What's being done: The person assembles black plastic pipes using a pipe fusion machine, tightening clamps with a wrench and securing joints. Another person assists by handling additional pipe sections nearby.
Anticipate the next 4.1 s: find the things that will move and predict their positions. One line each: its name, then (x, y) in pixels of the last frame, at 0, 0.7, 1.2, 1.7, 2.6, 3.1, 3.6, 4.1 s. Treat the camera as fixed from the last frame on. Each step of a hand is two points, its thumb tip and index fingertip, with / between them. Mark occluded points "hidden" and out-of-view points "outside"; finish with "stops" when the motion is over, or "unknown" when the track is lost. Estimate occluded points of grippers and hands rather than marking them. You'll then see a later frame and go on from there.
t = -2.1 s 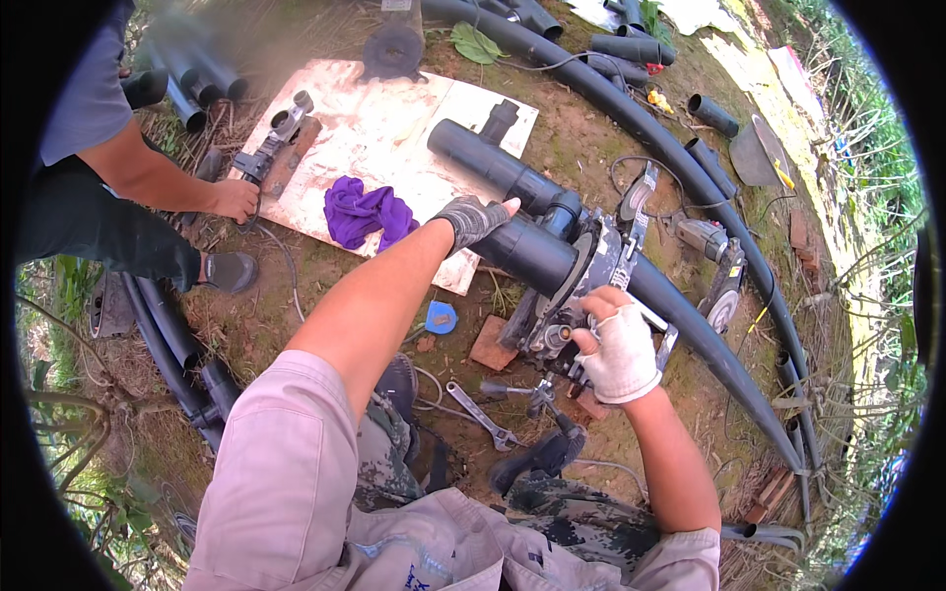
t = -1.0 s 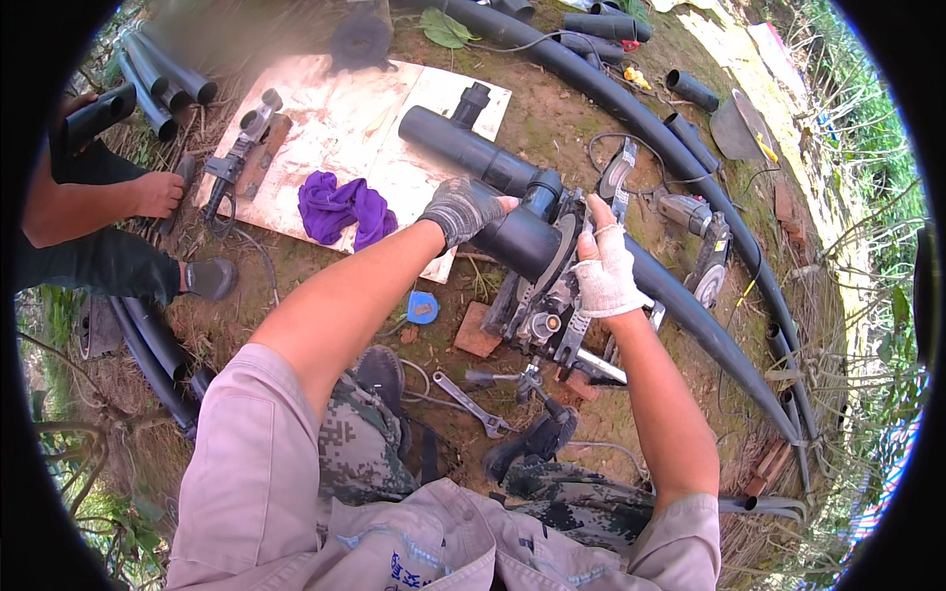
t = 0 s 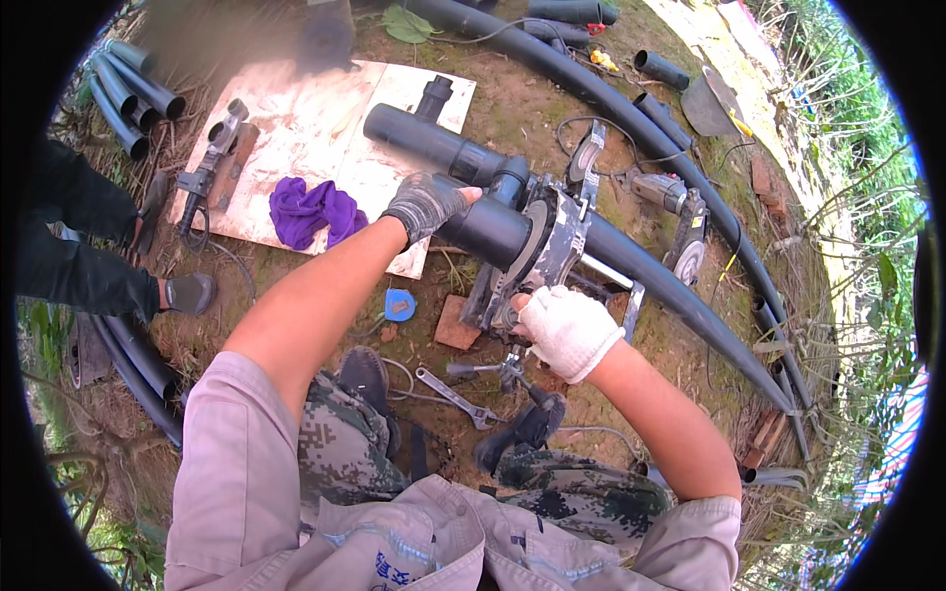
short black plastic pipe: (485, 228) (467, 223) (479, 231) hidden hidden (491, 249) stops
left hand: (486, 198)/(436, 182) (462, 195)/(420, 180) (521, 209)/(434, 160) unknown
right hand: (507, 337)/(530, 315) (537, 248)/(561, 221) (507, 309)/(557, 237) (525, 339)/(519, 298) (505, 323)/(526, 313) (503, 325)/(525, 320) (502, 326)/(514, 303) (515, 326)/(517, 302)

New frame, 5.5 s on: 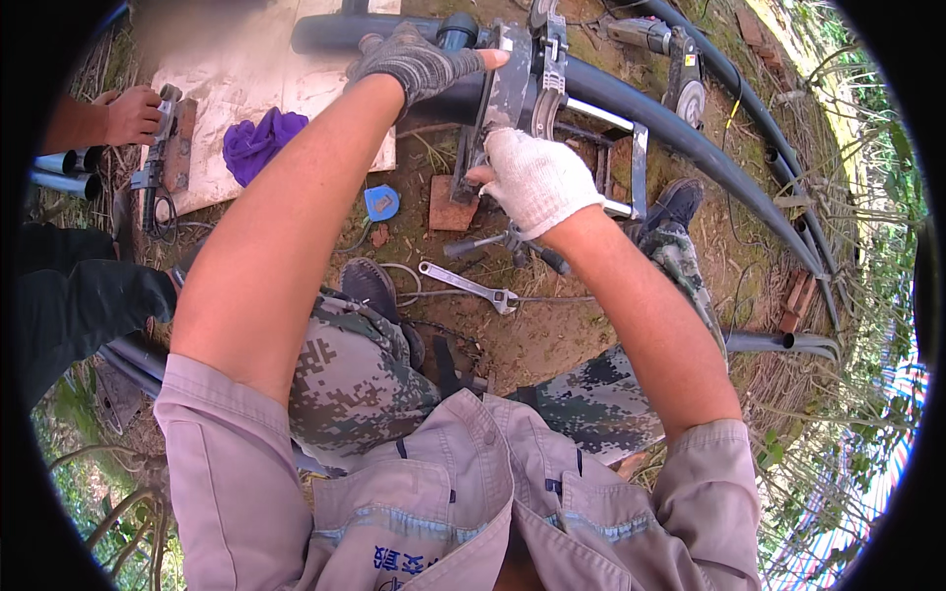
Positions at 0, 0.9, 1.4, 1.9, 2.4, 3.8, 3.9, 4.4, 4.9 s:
short black plastic pipe: (451, 100) (424, 95) (422, 93) (436, 92) stops
silver adjustable wrench: (467, 285) (457, 292) (477, 332) (599, 188) (549, 170) (586, 216) (573, 205) (574, 201) (554, 216)
left hand: (502, 71)/(406, 23) (426, 60)/(358, 37) (401, 72)/(351, 74) (421, 75)/(367, 75) (429, 73)/(360, 73) (418, 73)/(351, 75) stops
right hand: (474, 177)/(500, 162) (473, 285)/(476, 286) (477, 333)/(482, 290) (605, 172)/(598, 154) (550, 166)/(546, 133) (560, 184)/(561, 196) (550, 191)/(552, 203) (545, 177)/(543, 192) (510, 180)/(517, 198)

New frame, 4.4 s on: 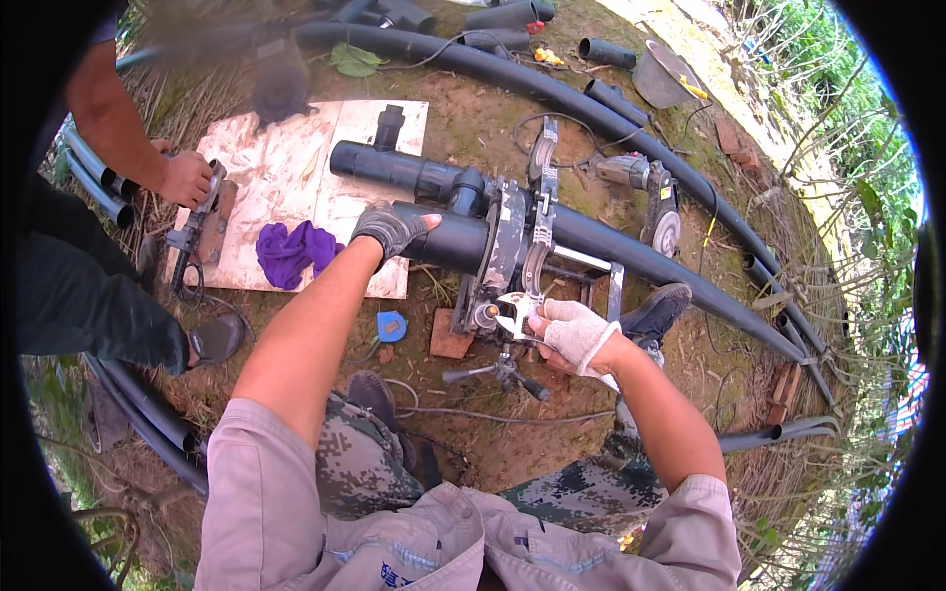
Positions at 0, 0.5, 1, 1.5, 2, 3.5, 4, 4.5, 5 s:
silver adjustable wrench: (554, 340) (537, 352) (541, 369) (479, 385) (544, 353) (539, 377) (533, 362) (452, 389) (461, 386)
left hand: (438, 224)/(382, 205) (437, 221)/(381, 210) (438, 219)/(386, 211) (446, 216)/(403, 218) (442, 220)/(384, 204) (447, 223)/(390, 203) (442, 238)/(394, 211) (449, 231)/(400, 200) (422, 231)/(394, 214)
right hand: (530, 323)/(528, 334) (502, 323)/(507, 338) (519, 338)/(515, 348) (491, 339)/(483, 358) (517, 327)/(520, 341) (514, 340)/(516, 354) (496, 335)/(505, 349) (471, 346)/(456, 353) (458, 349)/(454, 355)

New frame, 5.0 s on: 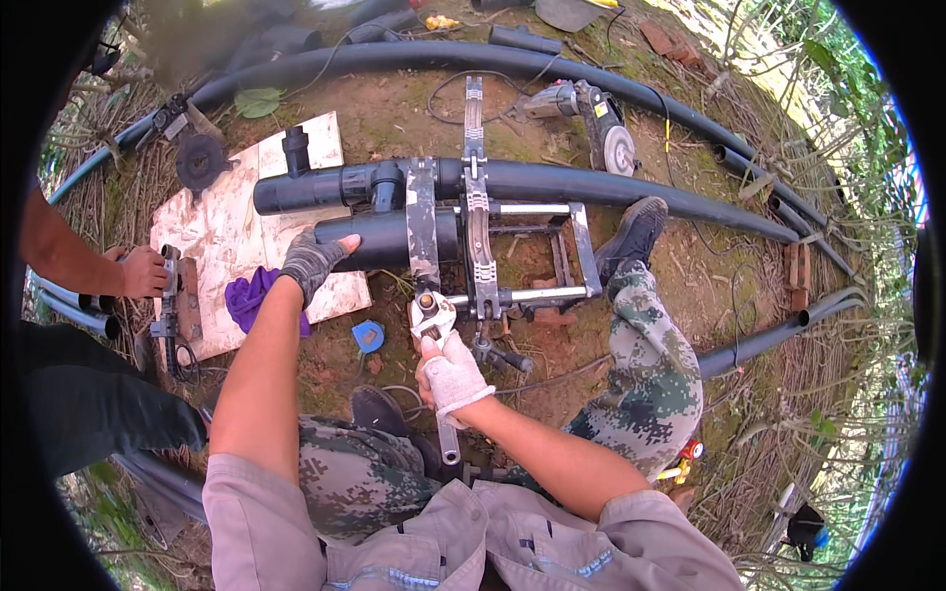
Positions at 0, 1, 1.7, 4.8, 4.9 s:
short black plastic pipe: (375, 239) (391, 233) (394, 235) (383, 244) (386, 244)
silver adjustable wrench: (439, 375) (521, 317) (495, 361) (451, 398) (442, 392)
metal clamp nut: (427, 304) (441, 297) (448, 298) (441, 309) (443, 307)
left hand: (357, 237)/(332, 231) (372, 234)/(330, 224) (375, 229)/(355, 231) (361, 236)/(336, 239) (361, 235)/(336, 241)
right hand: (423, 340)/(422, 347) (480, 308)/(492, 319) (466, 325)/(471, 338) (444, 351)/(438, 359) (434, 355)/(426, 361)

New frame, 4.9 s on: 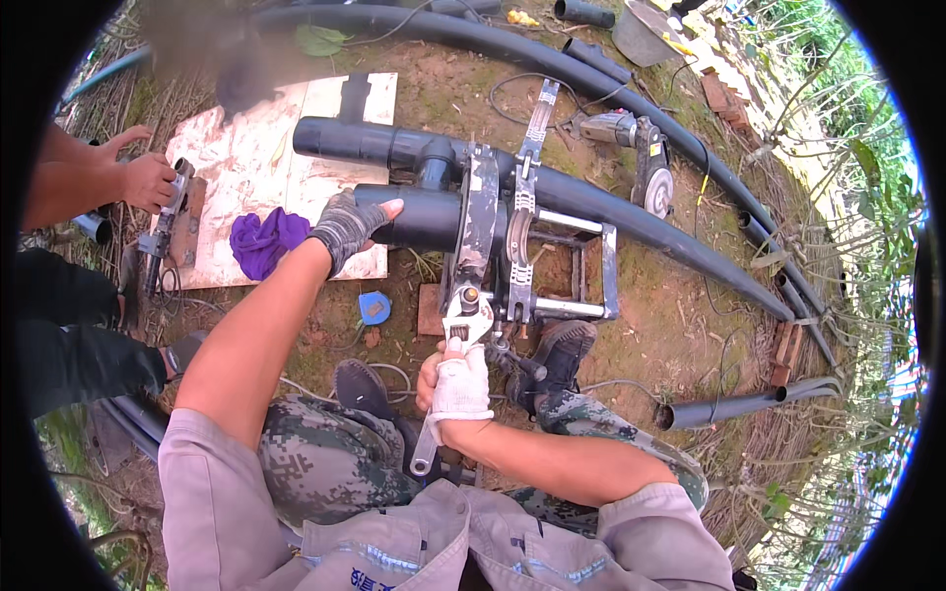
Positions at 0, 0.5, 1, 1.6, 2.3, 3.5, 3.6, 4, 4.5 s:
short black plastic pipe: (420, 217) (422, 214) (420, 218) (418, 213) (441, 214) (418, 218) stops
silver adjustable wrench: (448, 384) (534, 342) (510, 370) (502, 378) (521, 366) (512, 365) (505, 370) (469, 382) (442, 379)
right hand: (450, 345)/(438, 348) (503, 325)/(502, 342) (495, 345)/(485, 355) (486, 349)/(478, 362) (508, 333)/(502, 349) (492, 339)/(487, 357) (487, 342)/(481, 360) (467, 345)/(452, 357) (447, 342)/(431, 352)

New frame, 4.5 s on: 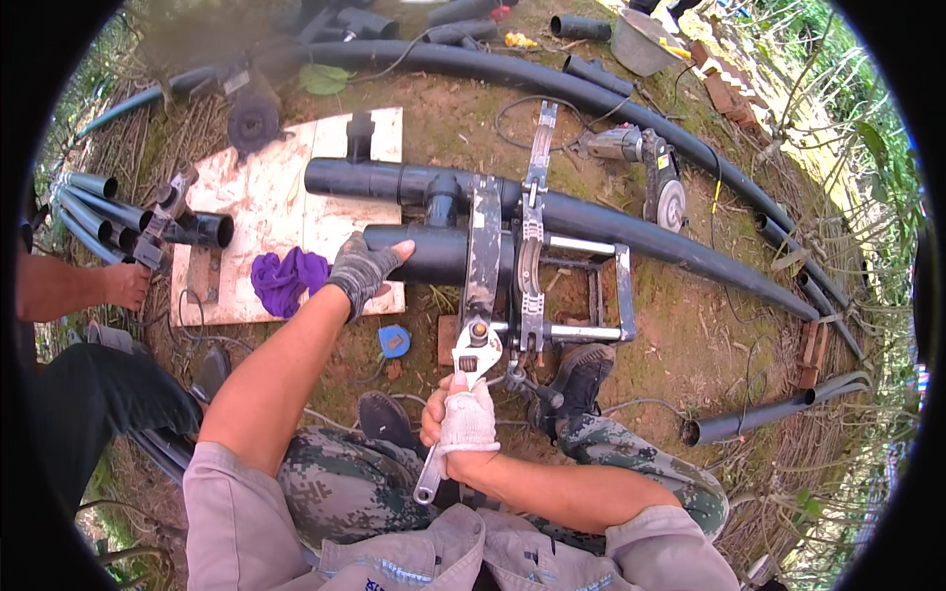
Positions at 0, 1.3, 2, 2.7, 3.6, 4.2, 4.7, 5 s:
short black plastic pipe: (429, 254) (395, 258) stops
silver adjustable wrench: (455, 411) (502, 429) (502, 429) (502, 429) (502, 429) (502, 429) (474, 412) (488, 416)
black plastic tee fitting: (239, 498) (239, 498) (261, 486) (216, 391) (574, 214) (541, 109) (508, 129) (481, 139)
left hand: (413, 244)/(384, 243) (302, 437)/(294, 432) (296, 485)/(276, 509) (237, 464)/(218, 405) (489, 248)/(478, 201) (494, 234)/(479, 194) (475, 230)/(465, 199) (476, 221)/(467, 202)
right hand: (459, 376)/(445, 385) (645, 383)/(641, 377) (646, 412)/(651, 410) (613, 339)/(613, 313) (535, 360)/(534, 375) (539, 366)/(530, 412) (481, 437)/(487, 418) (506, 430)/(511, 419)

